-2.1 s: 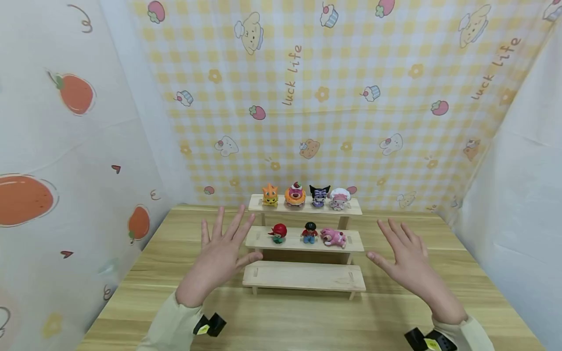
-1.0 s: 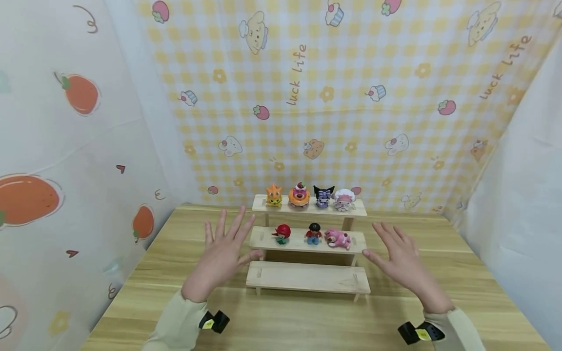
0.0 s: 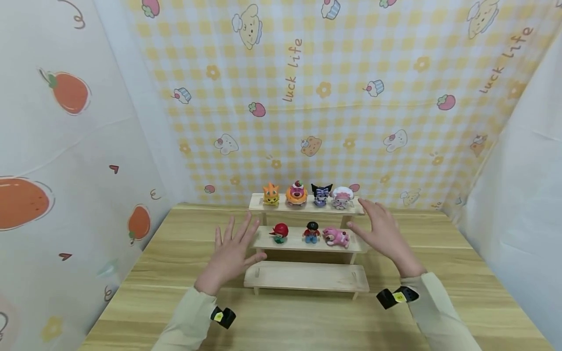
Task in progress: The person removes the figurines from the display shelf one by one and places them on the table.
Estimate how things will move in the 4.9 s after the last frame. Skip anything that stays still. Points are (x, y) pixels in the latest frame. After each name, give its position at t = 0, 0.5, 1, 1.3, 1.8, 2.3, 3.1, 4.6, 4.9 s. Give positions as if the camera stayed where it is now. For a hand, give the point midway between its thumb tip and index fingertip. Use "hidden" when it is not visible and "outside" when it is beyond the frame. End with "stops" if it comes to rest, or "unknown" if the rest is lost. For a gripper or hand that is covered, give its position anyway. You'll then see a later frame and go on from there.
white and pink sheep figurine: (342, 198) (342, 198) (342, 197) (342, 197) (346, 200) (374, 208) (376, 270) (375, 281) (375, 281)
right hand: (353, 212) (348, 199) (341, 192) (342, 193) (346, 196) (375, 206) (379, 267) (358, 228) (347, 217)

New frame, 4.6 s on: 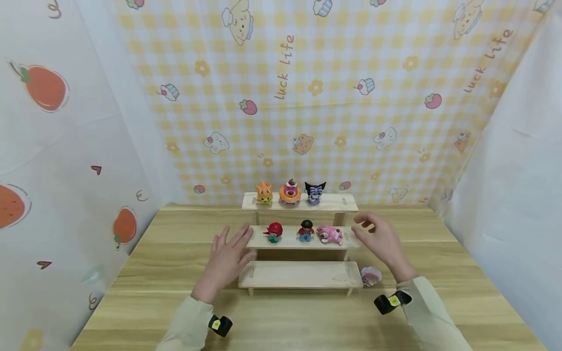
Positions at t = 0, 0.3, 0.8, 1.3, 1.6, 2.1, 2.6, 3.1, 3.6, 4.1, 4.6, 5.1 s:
black and purple Kuromi figurine: (314, 193) (314, 193) (314, 193) (315, 193) (314, 193) (321, 195) (339, 199) (367, 207) (377, 232) (386, 256) (389, 269) (390, 270)
right hand: (352, 226) (341, 214) (329, 188) (322, 182) (321, 183) (328, 185) (348, 190) (376, 200) (387, 227) (396, 252) (399, 266) (400, 267)

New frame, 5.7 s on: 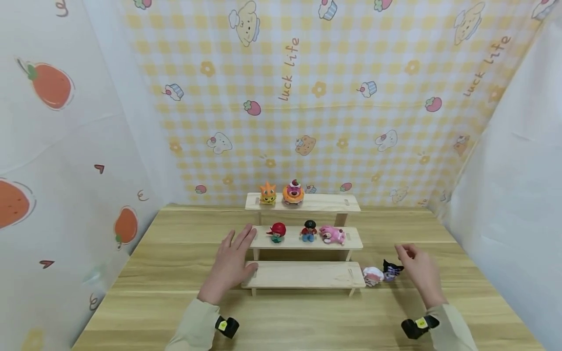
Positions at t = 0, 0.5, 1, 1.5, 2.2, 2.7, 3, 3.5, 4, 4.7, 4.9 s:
pink bear figurine in orange doughnut: (293, 193) (293, 193) (293, 193) (293, 193) (293, 193) (293, 193) (295, 194) (312, 196) (348, 198) (387, 212) (394, 220)
right hand: (397, 249) (380, 226) (356, 212) (330, 197) (297, 182) (291, 182) (293, 184) (311, 185) (350, 187) (391, 200) (399, 210)

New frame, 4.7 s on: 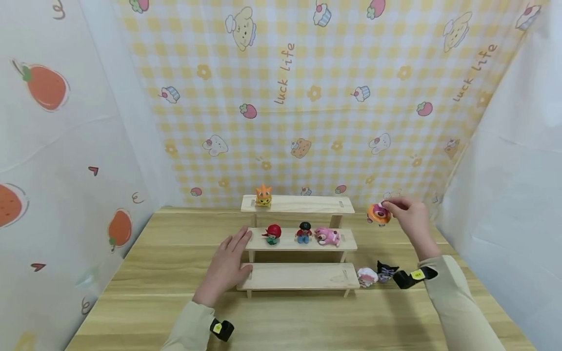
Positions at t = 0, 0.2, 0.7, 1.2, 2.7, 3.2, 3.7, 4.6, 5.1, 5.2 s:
pink bear figurine in orange doughnut: (379, 214) (386, 221) (397, 247) (399, 262) (405, 270) (403, 268) (400, 267) (405, 270) stops
right hand: (383, 202) (391, 211) (400, 239) (404, 255) (406, 258) (404, 258) (396, 254) (404, 263) (409, 265) (409, 264)

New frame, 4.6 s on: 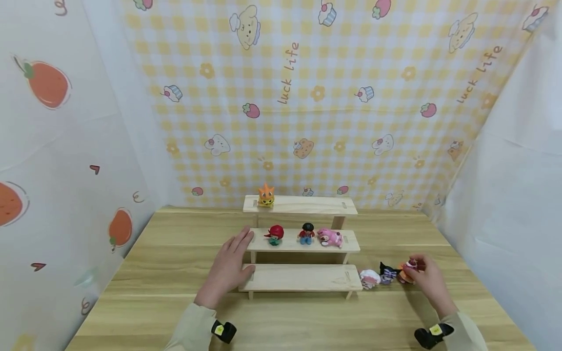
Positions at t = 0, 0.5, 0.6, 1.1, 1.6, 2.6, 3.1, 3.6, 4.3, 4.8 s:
yellow figurine with orange spiky hair: (266, 196) (266, 196) (266, 196) (266, 196) (266, 196) (266, 196) (266, 196) (266, 197) (275, 196) (310, 197)
right hand: (407, 265) (411, 267) (412, 266) (413, 248) (374, 226) (302, 192) (270, 184) (262, 189) (268, 187) (305, 188)

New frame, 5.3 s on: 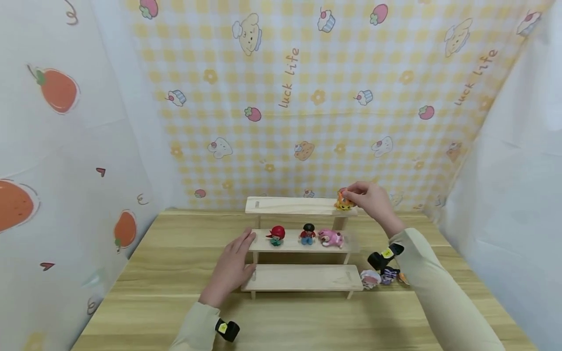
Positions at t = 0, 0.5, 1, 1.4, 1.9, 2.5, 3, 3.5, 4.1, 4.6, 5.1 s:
yellow figurine with orange spiky hair: (344, 200) (392, 208) (419, 238) (428, 258) (430, 270) (430, 275) stops
right hand: (342, 193) (391, 201) (420, 231) (430, 252) (434, 266) (436, 270) (435, 267) (424, 254) (383, 232) (344, 231) (335, 236)

